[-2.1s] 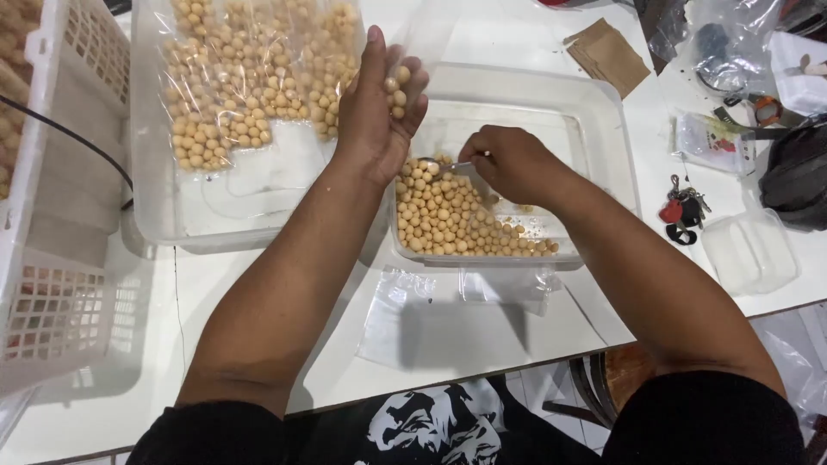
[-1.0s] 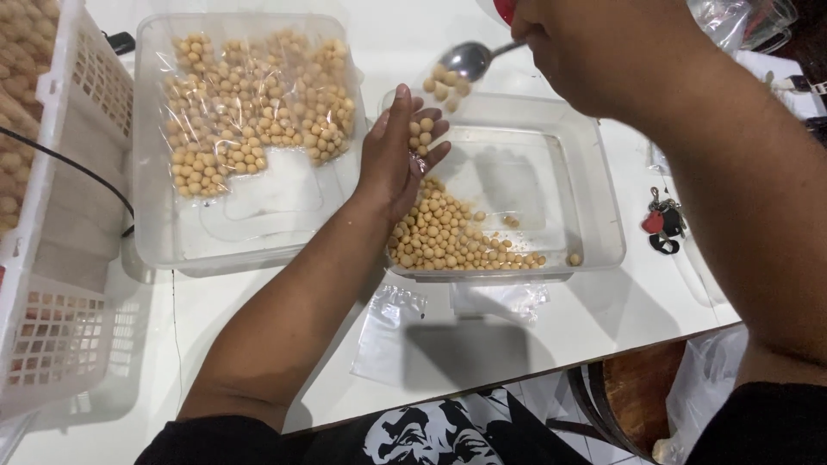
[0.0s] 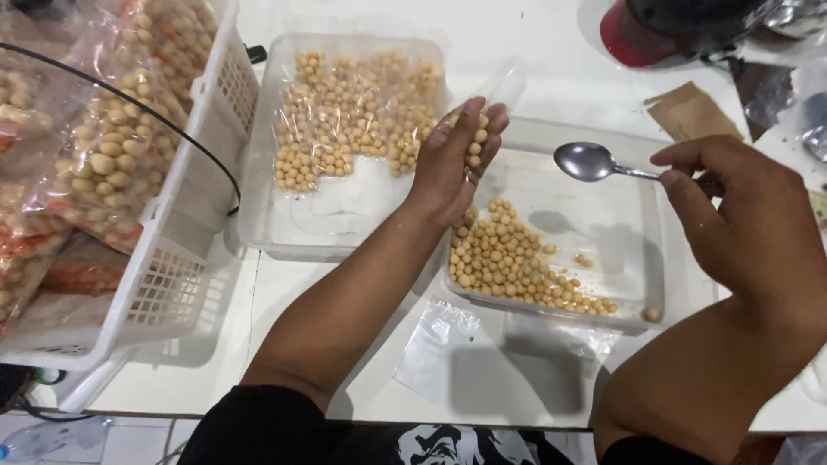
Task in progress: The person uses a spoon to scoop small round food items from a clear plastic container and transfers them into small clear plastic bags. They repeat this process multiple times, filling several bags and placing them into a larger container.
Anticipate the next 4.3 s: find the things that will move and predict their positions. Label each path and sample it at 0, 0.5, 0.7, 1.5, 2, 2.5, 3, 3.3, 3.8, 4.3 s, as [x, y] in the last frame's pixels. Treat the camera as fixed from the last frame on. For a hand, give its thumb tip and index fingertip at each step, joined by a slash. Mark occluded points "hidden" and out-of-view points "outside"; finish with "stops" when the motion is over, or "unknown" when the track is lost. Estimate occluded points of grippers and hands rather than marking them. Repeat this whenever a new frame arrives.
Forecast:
metal spoon: [614, 168] [608, 181] [607, 184] [605, 191] [602, 191] [650, 209] [599, 265] [543, 268] [588, 227] [585, 195]
small clear bag of round snacks: [482, 127] [487, 129] [484, 133] [484, 138] [485, 139] [475, 145] [456, 222] [454, 237] [454, 233] [492, 235]
left hand: [475, 106]/[484, 100] [477, 105]/[489, 106] [476, 108]/[489, 109] [478, 114]/[487, 115] [480, 113]/[485, 110] [451, 120]/[479, 124] [441, 202]/[466, 202] [438, 220]/[459, 214] [450, 226]/[461, 206] [463, 220]/[493, 205]
right hand: [672, 178]/[660, 162] [666, 185]/[653, 173] [663, 187]/[650, 174] [658, 193]/[645, 177] [656, 193]/[642, 175] [705, 216]/[693, 207] [642, 270]/[626, 265] [571, 275]/[556, 271] [633, 225]/[619, 224] [643, 186]/[634, 197]

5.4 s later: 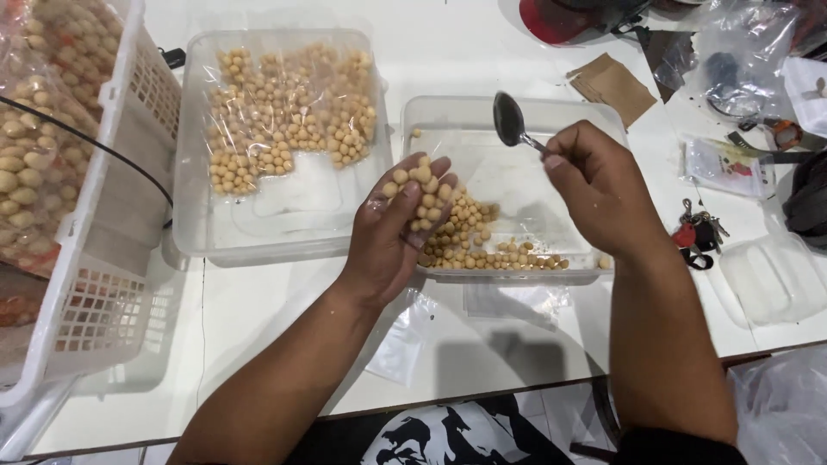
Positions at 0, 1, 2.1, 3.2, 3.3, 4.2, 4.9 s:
metal spoon: [523, 137] [546, 82] [550, 89] [492, 104] [471, 131] [465, 191] [479, 172]
small clear bag of round snacks: [420, 190] [419, 174] [413, 159] [445, 192] [442, 189] [416, 218] [391, 209]
left hand: [414, 183]/[422, 156] [437, 184]/[432, 166] [435, 167]/[429, 154] [429, 173]/[444, 151] [418, 164]/[436, 143] [443, 241]/[456, 214] [417, 233]/[406, 211]
right hand: [555, 162]/[544, 156] [550, 106]/[555, 90] [560, 111]/[567, 99] [481, 147]/[495, 105] [473, 157]/[483, 137] [470, 185]/[465, 152] [510, 168]/[503, 168]

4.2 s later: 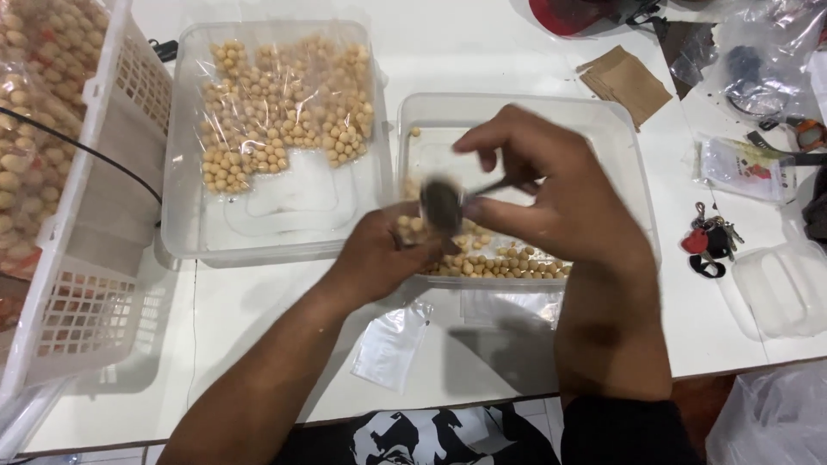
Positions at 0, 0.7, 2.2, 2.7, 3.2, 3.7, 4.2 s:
metal spoon: [463, 200] [484, 171] [483, 129] [482, 123] [533, 106] [564, 119] [610, 37]
small clear bag of round snacks: [413, 222] [383, 214] [377, 213] [425, 215] [469, 198] [476, 191] [460, 151]
left hand: [441, 248]/[456, 219] [414, 238]/[404, 214] [405, 233]/[406, 214] [449, 238]/[449, 223] [486, 224]/[487, 212] [490, 208]/[489, 199] [466, 161]/[472, 148]
right hand: [468, 194]/[463, 158] [516, 169]/[509, 168] [524, 120]/[516, 128] [536, 108]/[532, 115] [603, 111]/[589, 109] [621, 128]/[608, 124] [636, 75]/[627, 75]

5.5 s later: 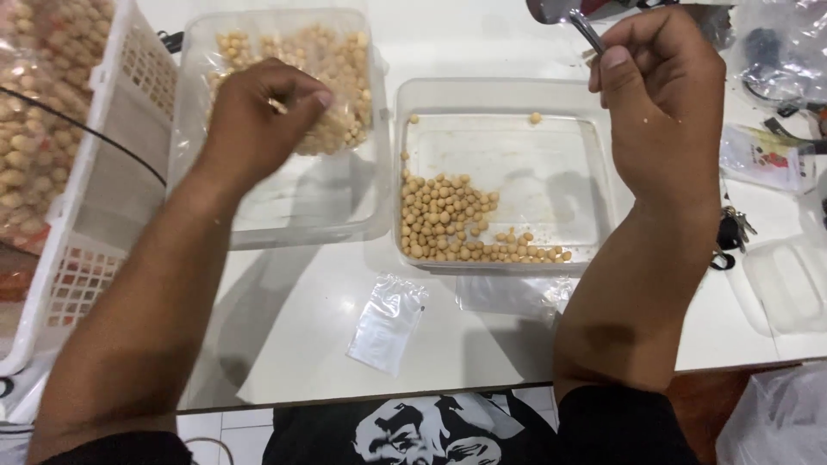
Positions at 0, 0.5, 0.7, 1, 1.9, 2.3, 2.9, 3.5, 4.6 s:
metal spoon: [575, 18] [575, 22] [573, 21] [566, 23] [614, 12] [660, 6] [624, 20] [585, 11] [660, 26]
small clear bag of round snacks: [300, 101] [186, 62] [182, 52] [187, 43] [228, 52] [218, 55] stops
small empty clear plastic bag: [388, 323] [388, 323] [388, 323] [388, 323] [388, 323] [388, 323] [390, 339] [441, 225] [585, 63]
small empty clear plastic bag: hidden hidden hidden hidden hidden hidden [389, 356] [439, 246] [361, 318]
left hand: [326, 93]/[327, 98] [132, 3]/[131, 16] outside outside [237, 39]/[180, 1] [367, 294]/[377, 257] [391, 310]/[386, 313] [411, 207]/[404, 193] [341, 276]/[332, 262]
right hand: [614, 50]/[605, 49] [615, 51]/[605, 50] [611, 53]/[602, 52] [606, 54]/[599, 55] [649, 48]/[642, 44] [688, 50]/[670, 36] [663, 58]/[648, 51] [591, 65]/[581, 64] [586, 67]/[601, 80]

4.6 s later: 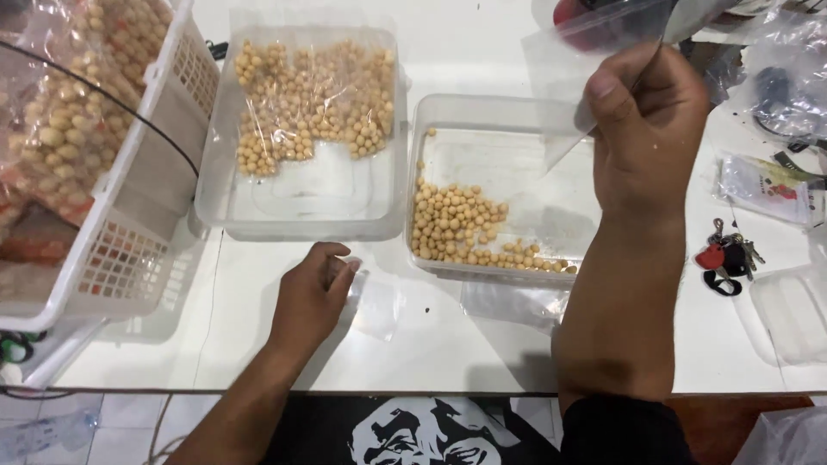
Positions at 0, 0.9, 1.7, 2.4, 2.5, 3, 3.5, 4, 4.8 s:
metal spoon: [665, 39] [658, 40] [532, 73] [676, 68] [698, 70] [601, 90] [502, 103] [575, 78] [587, 74]
small empty clear plastic bag: [597, 71] [603, 67] [487, 131] [532, 79] [554, 61] [472, 85] [450, 104] [480, 76] [472, 118]
small empty clear plastic bag: [372, 305] [386, 299] [394, 267] stops
left hand: [356, 266]/[348, 252] [411, 310]/[410, 284] [479, 124]/[474, 132] [496, 155]/[500, 136] [486, 137]/[491, 142] [454, 101]/[451, 111] [466, 113]/[448, 128] [441, 117]/[441, 129] [445, 109]/[459, 108]
right hand: [597, 73]/[611, 88] [583, 74]/[602, 94] [491, 126]/[513, 137] [565, 64]/[569, 76] [594, 52]/[596, 65] [546, 78]/[559, 68] [458, 122]/[457, 117] [497, 103]/[500, 102] [519, 83]/[529, 52]

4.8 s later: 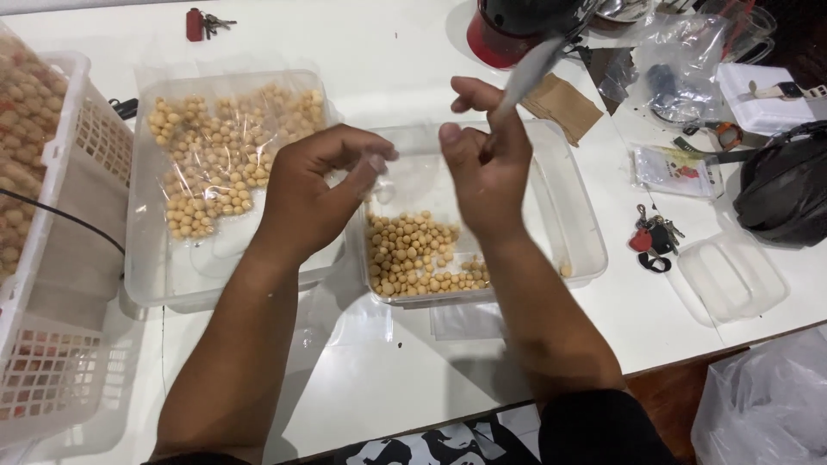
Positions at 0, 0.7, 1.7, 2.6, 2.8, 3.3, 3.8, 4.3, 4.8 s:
metal spoon: [504, 110] [524, 135] [547, 132] [546, 194] [540, 216] [550, 228] [547, 161] [498, 142] [486, 127]
small empty clear plastic bag: [407, 168] [414, 151] [414, 158] [434, 177] [420, 186] [426, 201] [421, 198] [427, 171] [433, 164]
left hand: [379, 157]/[393, 155] [368, 158]/[376, 141] [371, 191]/[375, 178] [392, 200]/[409, 210] [396, 214]/[417, 185] [398, 260]/[432, 199] [385, 238]/[430, 219] [395, 223]/[430, 191] [398, 219]/[435, 182]
right hand: [445, 125]/[449, 94] [458, 124]/[454, 134] [473, 129]/[471, 136] [477, 152]/[478, 154] [469, 169]/[467, 171] [477, 173]/[476, 177] [502, 172]/[463, 159] [467, 173]/[439, 139] [457, 164]/[435, 121]

